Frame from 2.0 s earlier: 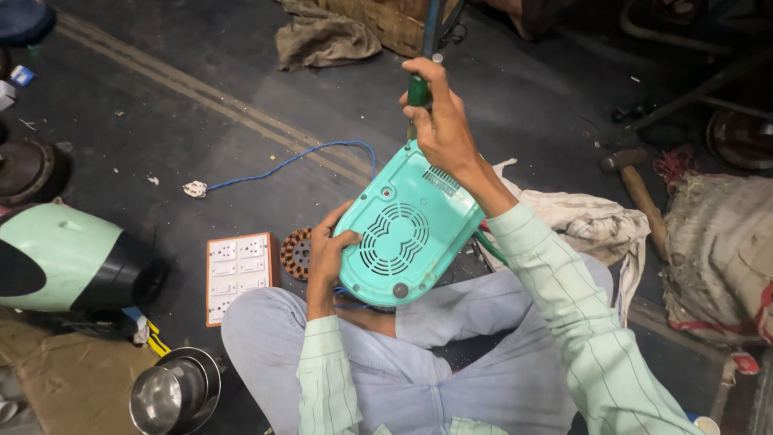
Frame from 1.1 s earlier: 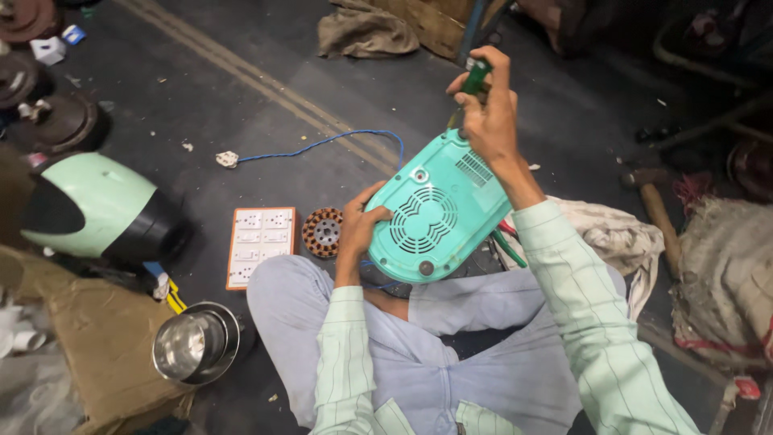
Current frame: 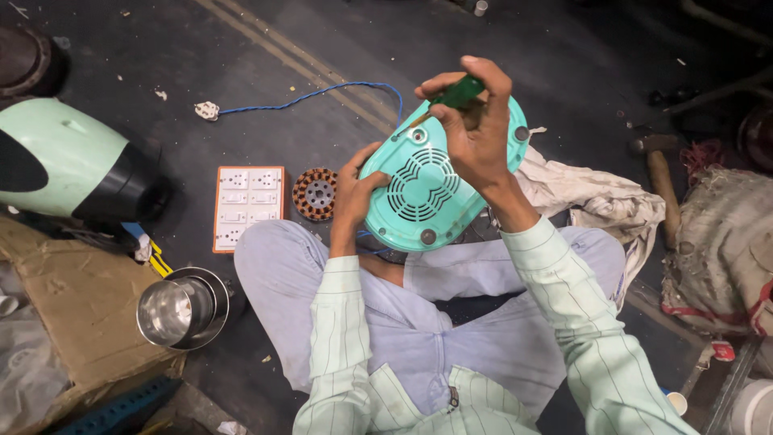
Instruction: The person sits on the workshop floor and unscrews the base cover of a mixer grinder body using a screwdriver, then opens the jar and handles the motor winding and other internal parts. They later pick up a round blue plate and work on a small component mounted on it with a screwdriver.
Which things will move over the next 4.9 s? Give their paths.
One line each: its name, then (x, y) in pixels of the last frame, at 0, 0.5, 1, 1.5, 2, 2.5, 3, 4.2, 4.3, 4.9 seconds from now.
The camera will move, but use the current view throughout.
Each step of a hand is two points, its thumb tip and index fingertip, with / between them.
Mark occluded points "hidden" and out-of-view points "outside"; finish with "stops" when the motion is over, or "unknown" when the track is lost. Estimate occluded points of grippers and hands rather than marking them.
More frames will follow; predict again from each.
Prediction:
teal and white mixer grinder body: (437, 172) (447, 166) (456, 156) (452, 156) (454, 150) (460, 142) (456, 142) (428, 151) (425, 153) (417, 154)
green-handled screwdriver: (444, 104) (414, 75) (399, 70) (424, 81) (434, 152) (412, 196) (401, 187) (481, 204) (473, 209) (467, 203)
left hand: (386, 180)/(382, 146) (394, 177)/(389, 142) (396, 174)/(391, 139) (380, 155)/(385, 137) (373, 150)/(385, 141) (373, 149)/(387, 139) (375, 153)/(384, 136) (349, 159)/(361, 141) (345, 162)/(357, 142) (337, 160)/(347, 140)
right hand: (433, 107)/(467, 64) (409, 95)/(424, 35) (385, 92)/(404, 35) (407, 89)/(437, 46) (424, 167)/(463, 102) (425, 212)/(416, 156) (396, 210)/(396, 162) (481, 218)/(505, 176) (465, 224)/(485, 182) (427, 216)/(460, 181)

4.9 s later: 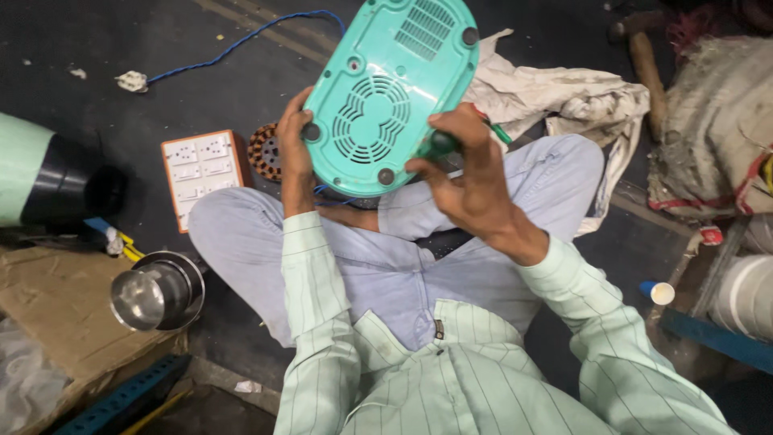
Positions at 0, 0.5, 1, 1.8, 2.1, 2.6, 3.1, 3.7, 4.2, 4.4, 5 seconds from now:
teal and white mixer grinder body: (391, 92) (383, 87) (381, 93) (365, 121) (374, 125) (461, 156) (387, 150) (399, 150) (404, 140) stops
green-handled screwdriver: (436, 146) (421, 154) (529, 49) (482, 145) stops
left hand: (304, 115)/(312, 90) (297, 114)/(307, 89) (295, 118)/(305, 92) (254, 138)/(298, 136) (279, 130)/(314, 135) (370, 135)/(360, 138) (322, 148)/(341, 117) (328, 144)/(345, 122) (336, 133)/(351, 117) (330, 131)/(346, 118) (325, 125)/(341, 107)
right hand: (403, 164)/(429, 121) (389, 171)/(415, 136) (514, 54)/(526, 36) (481, 56)/(481, 50) (440, 74)/(437, 72) (524, 121)/(549, 97) (381, 164)/(397, 129) (354, 208)/(355, 167) (367, 187)/(366, 153) (359, 191)/(359, 146) (481, 87)/(482, 85)

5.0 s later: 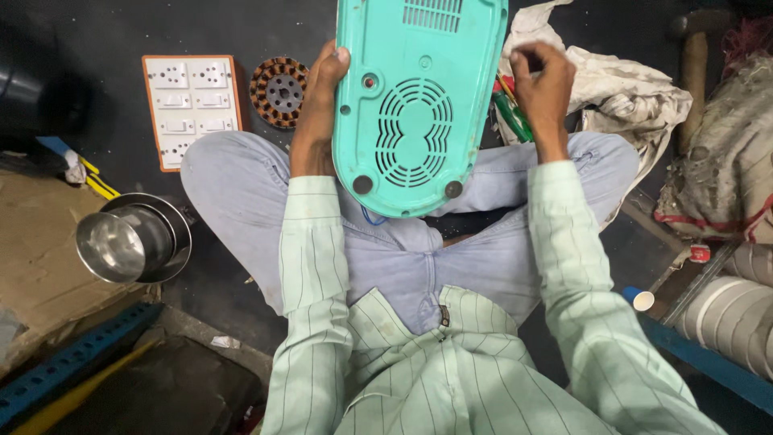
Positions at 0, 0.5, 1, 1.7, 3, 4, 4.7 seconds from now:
teal and white mixer grinder body: (418, 92) (386, 59) (423, 55) (445, 57) (437, 56) (430, 63) (430, 61)
green-handled screwdriver: (512, 106) (538, 44) (489, 22) outside outside outside outside
left hand: (341, 56)/(358, 38) (304, 29)/(330, 25) outside (396, 38)/outside (388, 37)/outside (381, 40)/outside (384, 35)/outside
right hand: (513, 47)/(514, 45) (542, 25)/(547, 26) (455, 26)/(466, 0) outside outside outside outside

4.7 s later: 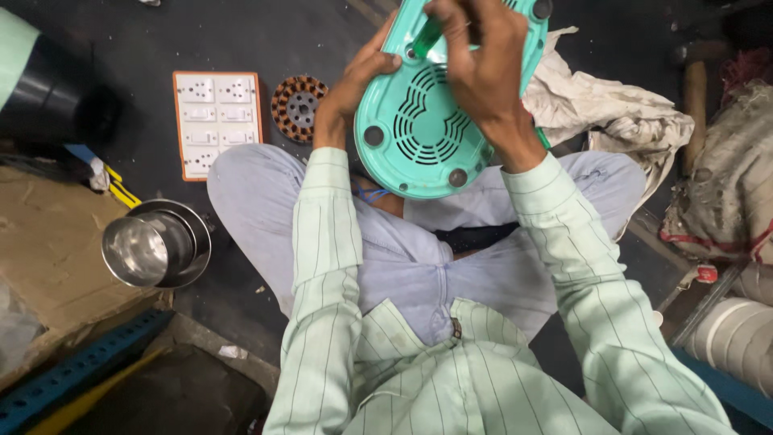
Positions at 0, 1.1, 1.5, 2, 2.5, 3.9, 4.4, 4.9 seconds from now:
green-handled screwdriver: (434, 27) (396, 128) (403, 113) (387, 116) (383, 117) hidden hidden outside
left hand: (397, 60)/(402, 3) (396, 63)/(403, 12) (389, 65)/(400, 9) (385, 66)/(398, 9) (380, 64)/(395, 10) (389, 62)/(394, 11) stops
right hand: (440, 3)/(437, 3) (392, 126)/(400, 127) (378, 126)/(378, 120) (374, 133)/(375, 126) (371, 130)/(366, 123) unknown

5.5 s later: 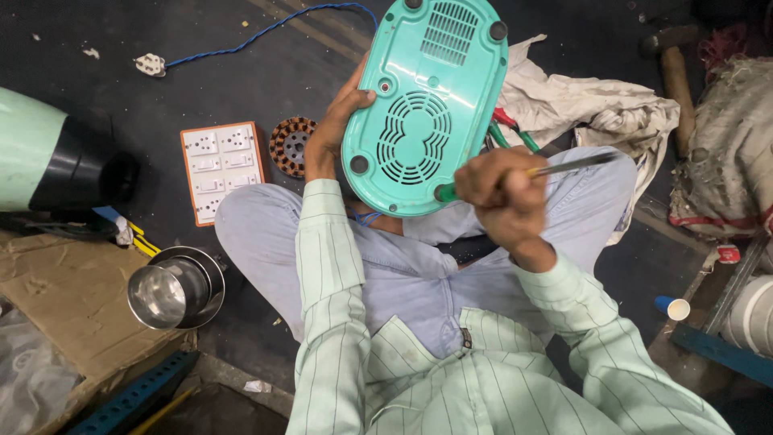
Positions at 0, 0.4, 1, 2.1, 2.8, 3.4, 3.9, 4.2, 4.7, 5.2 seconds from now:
teal and white mixer grinder body: (424, 101) (422, 103) (424, 102) (428, 101) (423, 101) (378, 98) (371, 114) (357, 115) (359, 113) (362, 121)
green-handled screwdriver: (519, 176) (473, 170) (481, 167) (517, 16) (492, 181) (467, 132) (391, 157) (411, 166) (397, 93) (377, 93)
left hand: (371, 99)/(375, 50) (370, 100)/(374, 48) (370, 98)/(374, 51) (374, 97)/(378, 47) (368, 93)/(373, 50) (308, 84)/(313, 36) (276, 79)/(286, 60) (260, 87)/(282, 72) (270, 92)/(295, 73) (288, 129)/(308, 103)
right hand: (510, 171)/(487, 195) (491, 160)/(477, 186) (478, 158)/(471, 186) outside (508, 120)/(496, 120) (428, 146)/(450, 99) (389, 185)/(394, 160) (390, 173)/(392, 164) (370, 101)/(374, 97) (358, 102)/(372, 103)

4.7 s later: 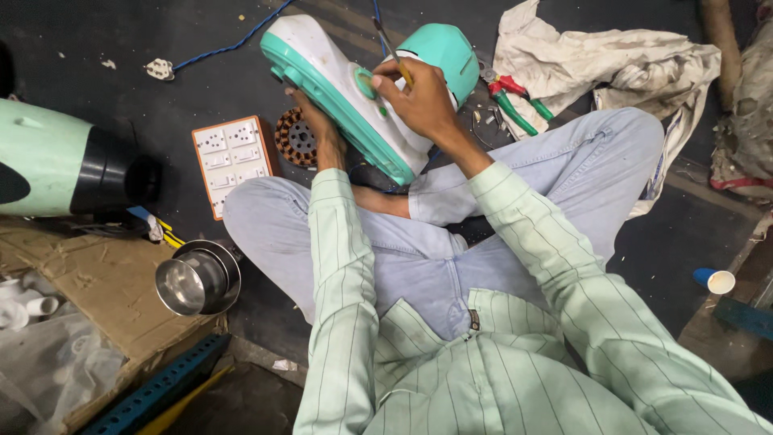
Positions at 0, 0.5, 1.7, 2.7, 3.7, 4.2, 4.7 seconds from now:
teal and white mixer grinder body: (368, 94) (373, 103) (417, 113) (407, 134) (411, 134) (415, 136) (417, 131)
green-handled screwdriver: (403, 70) (384, 72) (485, 145) (475, 179) (462, 164) (465, 174) (476, 151)
left hand: (280, 82)/(304, 59) (301, 118)/(319, 90) (398, 123)/(358, 81) (400, 99)/(351, 49) (402, 100)/(356, 48) (406, 97)/(360, 46) (412, 91)/(366, 42)
right hand: (376, 82)/(381, 76) (365, 83)/(380, 83) (453, 142)/(457, 140) (457, 186)/(453, 166) (458, 186)/(463, 166) (471, 170)/(458, 165) (457, 171)/(475, 168)

